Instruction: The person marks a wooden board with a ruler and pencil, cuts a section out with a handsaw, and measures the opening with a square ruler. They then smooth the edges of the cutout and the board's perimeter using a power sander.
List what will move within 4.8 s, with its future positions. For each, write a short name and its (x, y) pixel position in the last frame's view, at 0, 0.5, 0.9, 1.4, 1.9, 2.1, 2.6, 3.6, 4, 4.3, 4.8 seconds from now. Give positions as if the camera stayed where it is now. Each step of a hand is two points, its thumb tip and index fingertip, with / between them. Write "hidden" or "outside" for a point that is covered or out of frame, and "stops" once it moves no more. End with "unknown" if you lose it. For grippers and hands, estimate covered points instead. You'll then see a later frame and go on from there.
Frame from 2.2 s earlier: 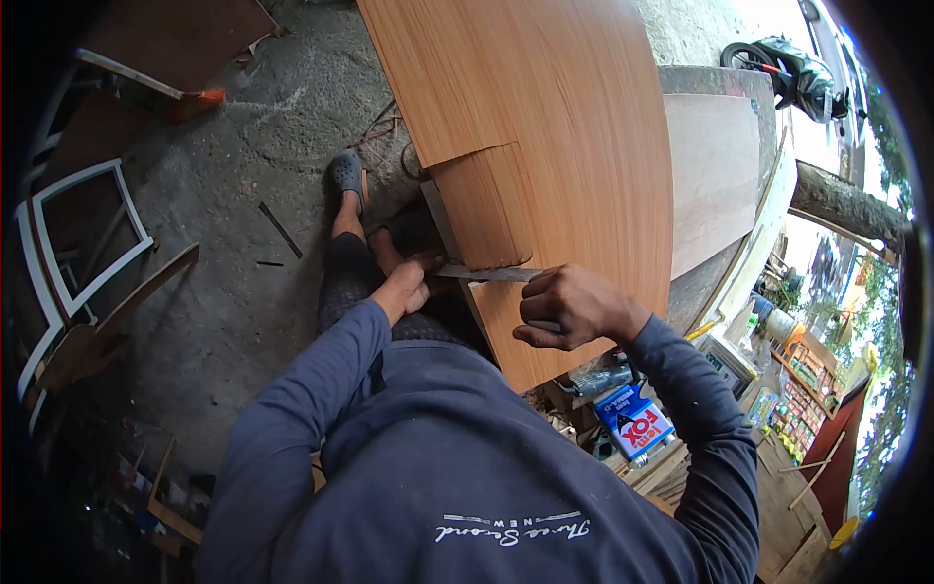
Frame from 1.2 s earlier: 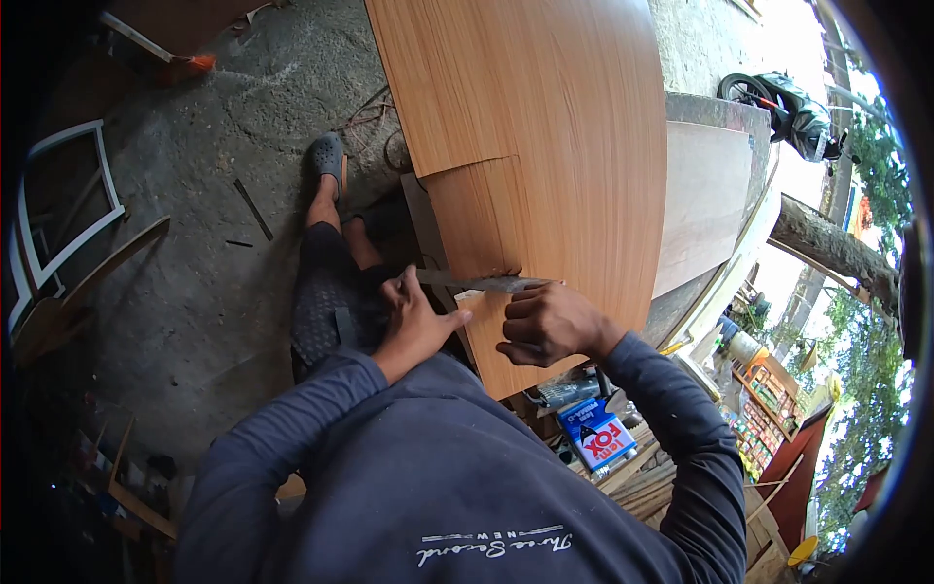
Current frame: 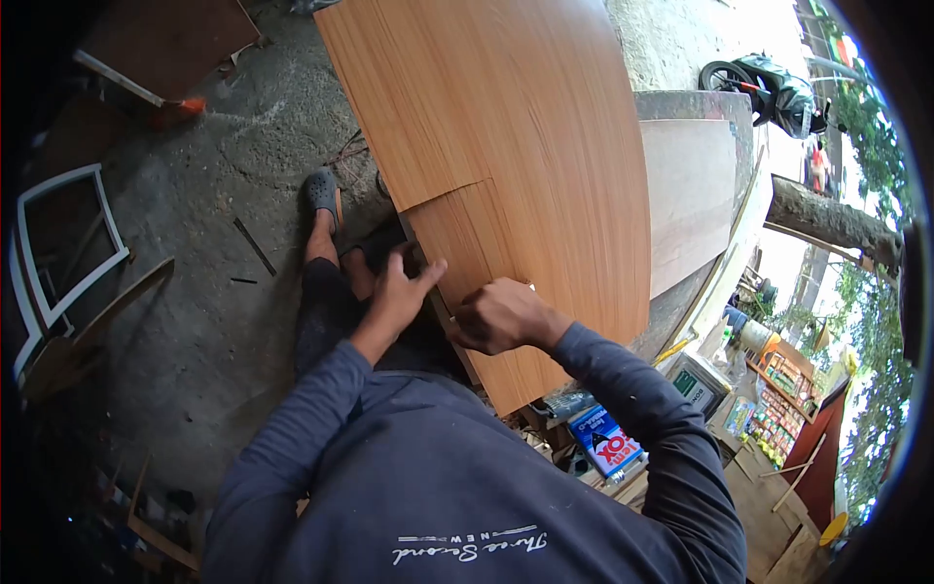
wood-grain laminated board: (518, 168) (518, 168) (518, 168) (518, 168) (518, 168) (518, 168) (518, 168) (514, 175) (529, 182) (520, 172) (540, 143)
steel square ruler with orange handle: (528, 289) (423, 329) (551, 253) (616, 242) (612, 163) (603, 178) (597, 176) (590, 310) (695, 376) (674, 394) (677, 327)
small rectangular wood offcut: (460, 241) (463, 247) (465, 242) (475, 248) (474, 245) (478, 244) (436, 232) (334, 177) (334, 177) (334, 177) hidden
left hand: (450, 272)/(417, 254) (436, 231)/(428, 234) (434, 233)/(439, 224) (442, 230)/(446, 219) (451, 218)/(455, 212) (457, 218)/(460, 209) (405, 222)/(403, 216) (505, 243)/(493, 239) (478, 178)/(474, 177) (483, 129)/(475, 129) (545, 73)/(530, 68)
right hand: (460, 339)/(484, 327) (421, 410)/(455, 391) (593, 369)/(657, 350) (650, 397)/(696, 383) (504, 218)/(537, 217) (497, 218)/(533, 214) (504, 230)/(535, 224) (688, 385)/(658, 386) (709, 468)/(683, 453) (684, 480)/(657, 467) (681, 435)/(645, 425)

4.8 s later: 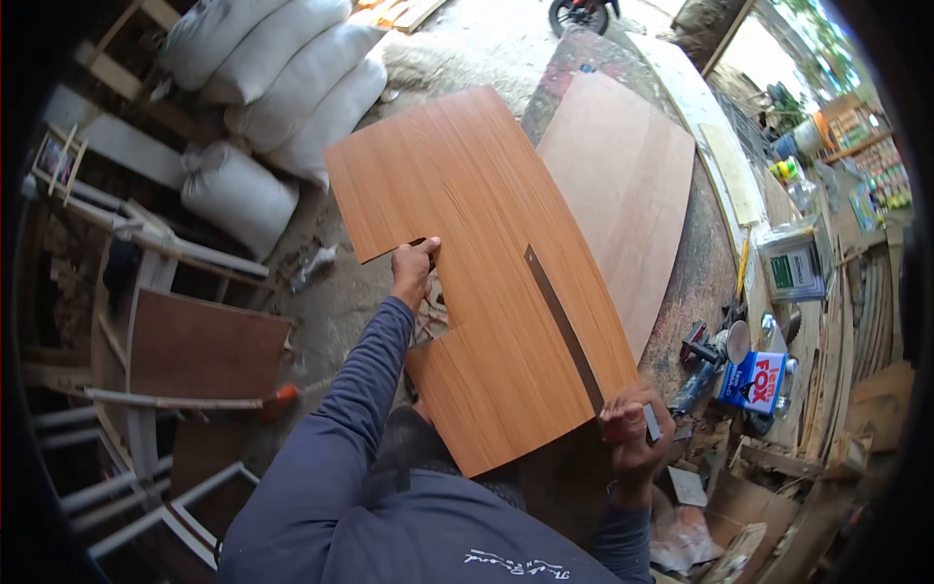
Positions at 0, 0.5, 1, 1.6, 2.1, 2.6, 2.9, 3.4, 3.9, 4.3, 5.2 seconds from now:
wood-grain laminated board: (489, 263) (511, 232) (553, 222) stops
steel square ruler with orange handle: (572, 343) (587, 340) (425, 157) (430, 142) (464, 121) (530, 143) (396, 462) (374, 397) hidden hidden (490, 71)
left hand: (434, 237)/(428, 240) (470, 173)/(465, 170) (457, 184)/(467, 189) (436, 144)/(446, 123) (457, 151)/(496, 145) (499, 120)/(528, 120) (421, 165)/(441, 156) (327, 284)/(333, 283) (409, 206)/(404, 214) (413, 217)/(410, 225) (437, 132)/(444, 123)
right hand: (638, 406)/(621, 413) (641, 402)/(618, 412) (464, 147)/(456, 173) (447, 145)/(442, 174) (477, 128)/(474, 154) (543, 150)/(528, 170) (393, 374)/(395, 399) (331, 376)/(340, 389) (314, 354)/(315, 369) unknown

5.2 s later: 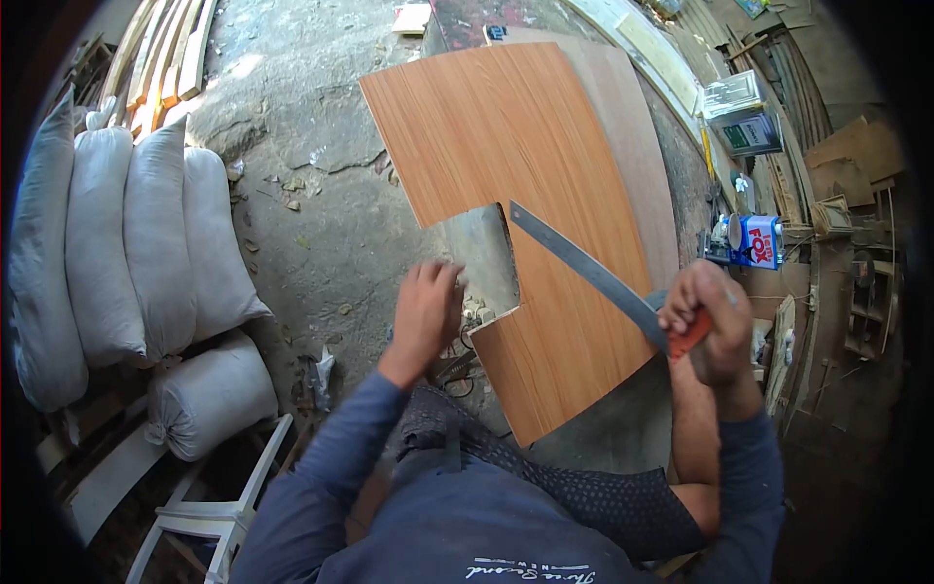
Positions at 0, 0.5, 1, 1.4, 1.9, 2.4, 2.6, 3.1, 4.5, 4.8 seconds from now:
steel square ruler with orange handle: (601, 277) (573, 268) (562, 257) (559, 267) (565, 277) (569, 285) (565, 274) (554, 258) (529, 315) (516, 310)
left hand: (466, 290)/(462, 271) (503, 218)/(507, 215) (495, 213)/(503, 214) (499, 221)/(502, 220) (511, 238)/(513, 237) (513, 243)/(515, 241) (509, 243)/(518, 235) (497, 230)/(495, 222) (505, 363)/(484, 352) (469, 305)/(467, 303)
right hand: (705, 266)/(692, 305) (625, 279)/(620, 311) (597, 299)/(607, 324) (590, 311)/(599, 334) (601, 321)/(607, 342) (604, 314)/(613, 342) (604, 308)/(615, 337) (581, 296)/(593, 321) (578, 335)/(578, 357) (542, 340)/(552, 358)

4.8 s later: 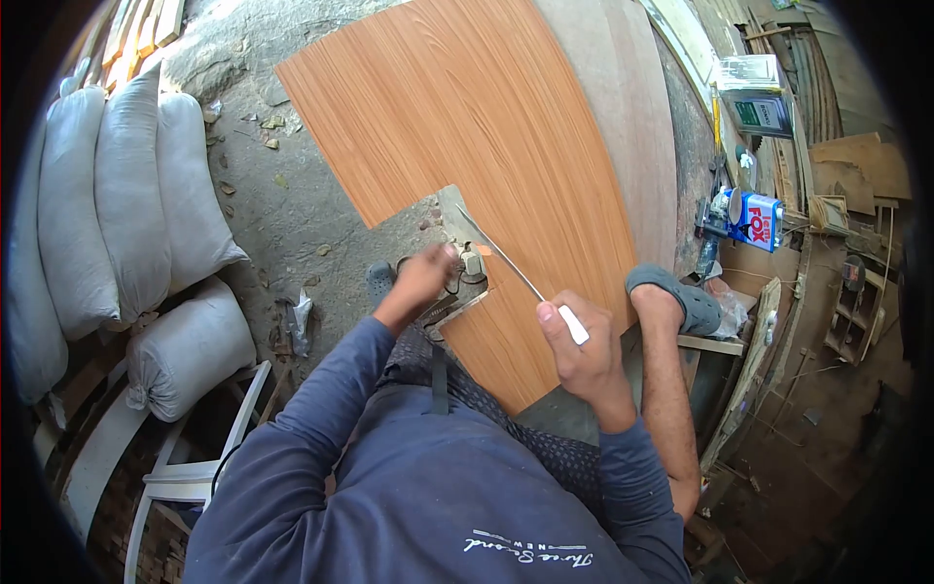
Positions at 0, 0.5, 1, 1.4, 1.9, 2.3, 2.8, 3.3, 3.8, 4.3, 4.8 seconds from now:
steel square ruler with orange handle: (514, 267) (506, 258) (496, 254) (487, 255) (465, 306) (469, 335) (468, 327) (463, 329) (481, 319) (478, 325) (490, 314)
left hand: (455, 253)/(453, 250) (468, 208)/(481, 211) (471, 222)/(486, 227) (470, 223)/(488, 225) (404, 290)/(398, 275) (413, 341)/(425, 310) (413, 336)/(424, 308) (436, 351)/(423, 313) (453, 336)/(442, 304) stops
right hand: (541, 304)/(550, 324) (520, 293)/(532, 312) (516, 286)/(527, 306) (511, 270)/(522, 293) (464, 387)/(487, 380) (451, 411)/(473, 399) (447, 394)/(466, 384) (452, 409)/(469, 399) (482, 387)/(501, 375) (477, 393)/(497, 384) (494, 382)/(510, 372)

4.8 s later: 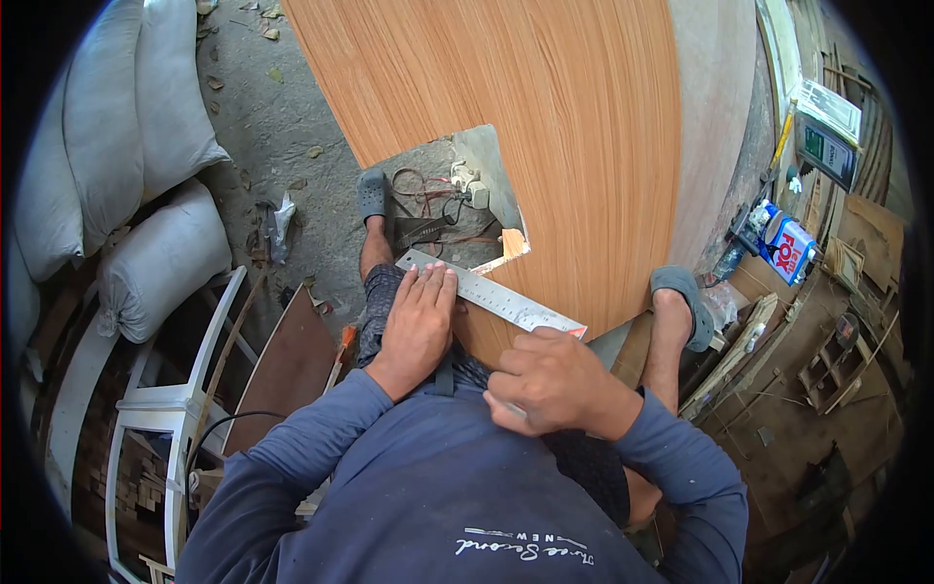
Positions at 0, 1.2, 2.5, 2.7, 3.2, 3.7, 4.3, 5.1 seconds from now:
steel square ruler with orange handle: (504, 302) (535, 281) (520, 247) (507, 254) (502, 232) (521, 239) (520, 237) (493, 308)
left hand: (443, 307)/(449, 271) (476, 297)/(480, 248) (521, 257)/(512, 252) (512, 230)/(509, 241) (493, 207)/(479, 194) (512, 187)/(505, 191) (514, 195)/(516, 208) (465, 231)/(477, 256)
right hand: (495, 400)/(516, 393) (520, 372)/(542, 363) (554, 302)/(570, 315) (543, 314)/(559, 325) (539, 274)/(544, 295) (546, 307)/(554, 322) (543, 287)/(552, 310) (593, 314)/(578, 322)

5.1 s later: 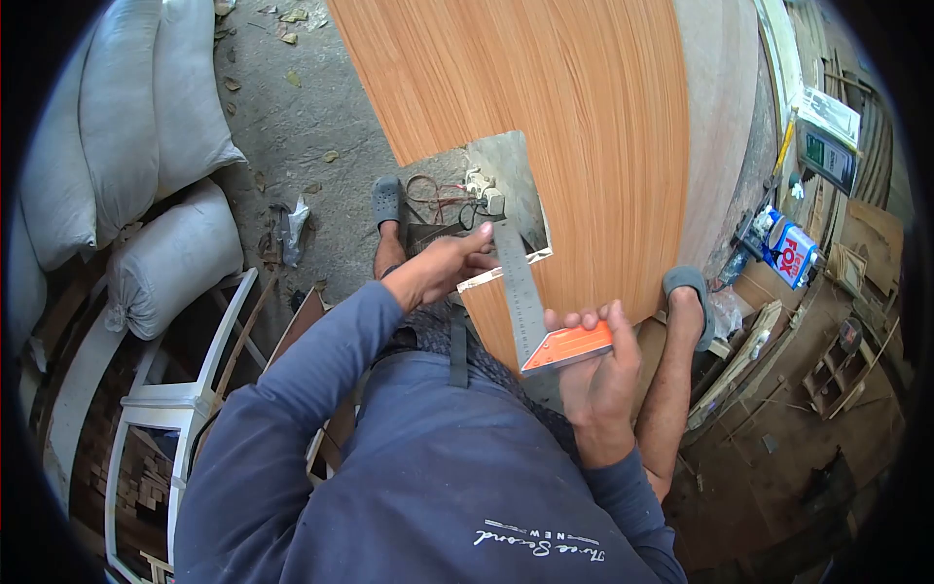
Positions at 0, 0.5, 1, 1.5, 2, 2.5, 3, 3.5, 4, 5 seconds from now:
steel square ruler with orange handle: (522, 299) (507, 308) (490, 299) (485, 295) (478, 286) (488, 296) (461, 276) (581, 264) (600, 287) (590, 237)
left hand: (489, 232)/(499, 256) (510, 245)/(511, 256) (500, 238)/(506, 254) (496, 233)/(502, 252) (469, 226)/(486, 247) (494, 244)/(500, 259) (429, 250)/(446, 264) (417, 254)/(419, 260) (573, 297)/(545, 242) (553, 277)/(537, 224)
right hand: (615, 304)/(601, 312) (528, 388)/(532, 338) (516, 346)/(509, 318) (502, 341)/(501, 320) (500, 336)/(499, 316) (505, 345)/(506, 328) (497, 331)/(485, 303) (610, 307)/(613, 272) (613, 348)/(629, 330) (613, 280)/(631, 271)

